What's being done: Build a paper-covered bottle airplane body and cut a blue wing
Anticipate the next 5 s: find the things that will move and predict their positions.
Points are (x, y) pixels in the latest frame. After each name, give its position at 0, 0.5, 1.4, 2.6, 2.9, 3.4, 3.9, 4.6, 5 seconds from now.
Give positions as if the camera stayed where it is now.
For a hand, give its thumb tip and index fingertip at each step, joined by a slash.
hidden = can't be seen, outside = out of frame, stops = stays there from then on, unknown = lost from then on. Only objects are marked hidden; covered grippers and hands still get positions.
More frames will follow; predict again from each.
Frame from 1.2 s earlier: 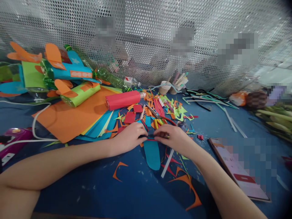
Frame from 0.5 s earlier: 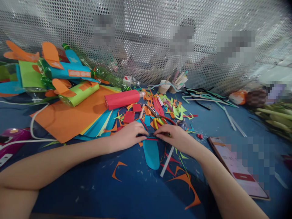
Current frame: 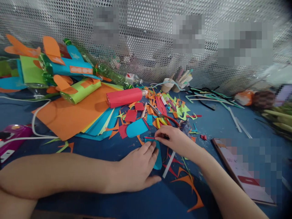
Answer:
blue paper wing: (156, 156) (156, 156) (156, 156) (156, 156) (156, 156) (156, 156) (155, 155) (156, 146) (154, 143)
thin red paper strip: (150, 138) (154, 129) (150, 138) (153, 138) (153, 139) (153, 139) (153, 140) (154, 131) (154, 125)
left hand: (162, 181)/(159, 152) (162, 180)/(159, 152) (162, 179)/(158, 151) (152, 139)/(151, 137) (151, 139)/(151, 139) (151, 139)/(151, 141) (148, 141)/(146, 142) (149, 133)/(151, 131) (153, 128)/(154, 124)
right hand: (157, 137)/(156, 139) (160, 130)/(158, 132) (156, 137)/(156, 139) (157, 138)/(153, 139) (158, 139)/(154, 139) (159, 139)/(155, 140) (162, 141)/(157, 144) (162, 133)/(158, 132) (164, 128)/(158, 123)

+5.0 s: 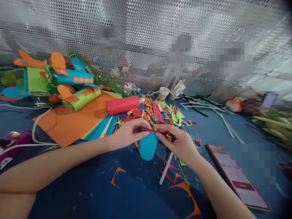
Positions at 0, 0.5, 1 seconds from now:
blue paper wing: (148, 146) (147, 143) (144, 129)
thin red paper strip: (150, 131) (151, 128) (142, 118)
left hand: (149, 134)/(150, 130) (147, 129)/(147, 127) (140, 120)/(140, 117)
right hand: (159, 134)/(154, 129) (167, 129)/(163, 125) unknown

